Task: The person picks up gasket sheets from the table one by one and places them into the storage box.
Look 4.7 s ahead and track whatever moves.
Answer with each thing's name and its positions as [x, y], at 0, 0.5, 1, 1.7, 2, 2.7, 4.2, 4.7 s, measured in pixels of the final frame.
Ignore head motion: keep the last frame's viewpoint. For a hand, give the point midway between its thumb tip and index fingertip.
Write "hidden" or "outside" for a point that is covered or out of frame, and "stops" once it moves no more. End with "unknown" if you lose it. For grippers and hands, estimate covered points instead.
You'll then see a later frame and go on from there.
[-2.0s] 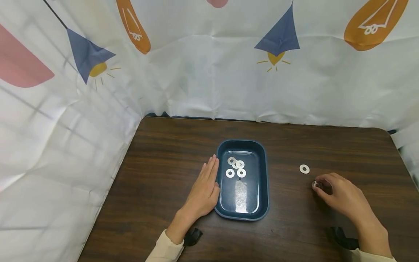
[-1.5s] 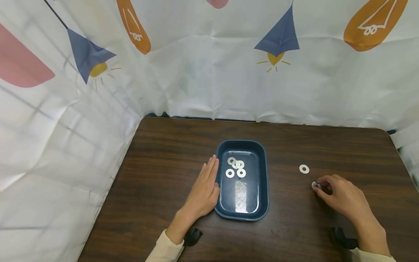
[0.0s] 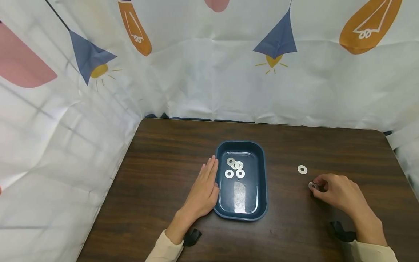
flat silver ring gasket: [312, 186] [320, 177] [324, 174] [323, 174] [321, 175] [320, 176] [320, 179] [318, 178]
right hand: [309, 190] [309, 189] [323, 180] [319, 178] [319, 180] [318, 181] [316, 184] [313, 182]

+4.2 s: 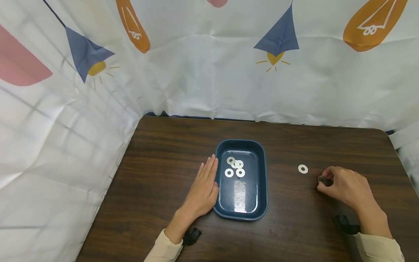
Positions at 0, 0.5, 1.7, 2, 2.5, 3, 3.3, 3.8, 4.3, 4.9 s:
flat silver ring gasket: [321, 179] [319, 178] [300, 172] [294, 170] [285, 170] [278, 169] [272, 169] [263, 169] [257, 166] [252, 166]
right hand: [318, 184] [314, 182] [296, 176] [291, 174] [282, 172] [275, 172] [269, 172] [260, 171] [253, 170] [248, 169]

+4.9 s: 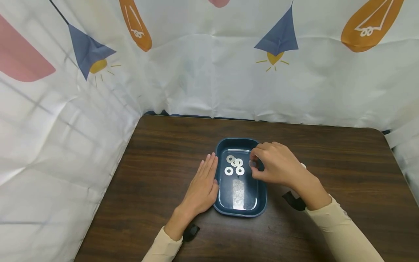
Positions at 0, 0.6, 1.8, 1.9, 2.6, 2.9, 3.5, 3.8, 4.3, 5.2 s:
flat silver ring gasket: [252, 164] [248, 166] [240, 176] [239, 178] [237, 184] stops
right hand: [248, 166] [242, 170] [234, 180] [232, 180] [241, 171] [249, 168] [275, 162] [284, 162] [295, 166] [297, 171]

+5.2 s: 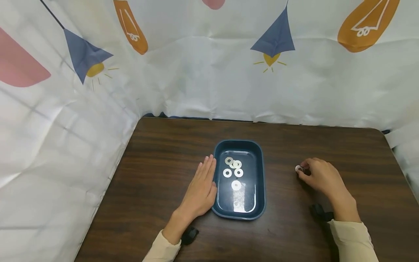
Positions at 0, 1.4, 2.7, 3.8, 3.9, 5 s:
flat silver ring gasket: [299, 169] [296, 170] [287, 166] [266, 169] [265, 169] [240, 174]
right hand: [296, 172] [292, 173] [283, 169] [262, 171] [260, 171] [234, 177]

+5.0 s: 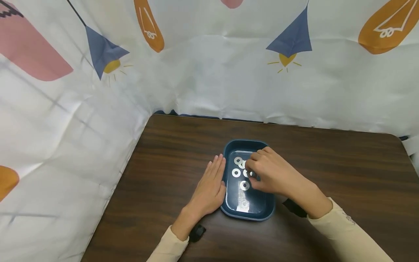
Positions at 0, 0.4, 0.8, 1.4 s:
flat silver ring gasket: [250, 174] [241, 174] [233, 180] [233, 180]
right hand: [245, 177] [236, 176] [235, 172] [261, 169]

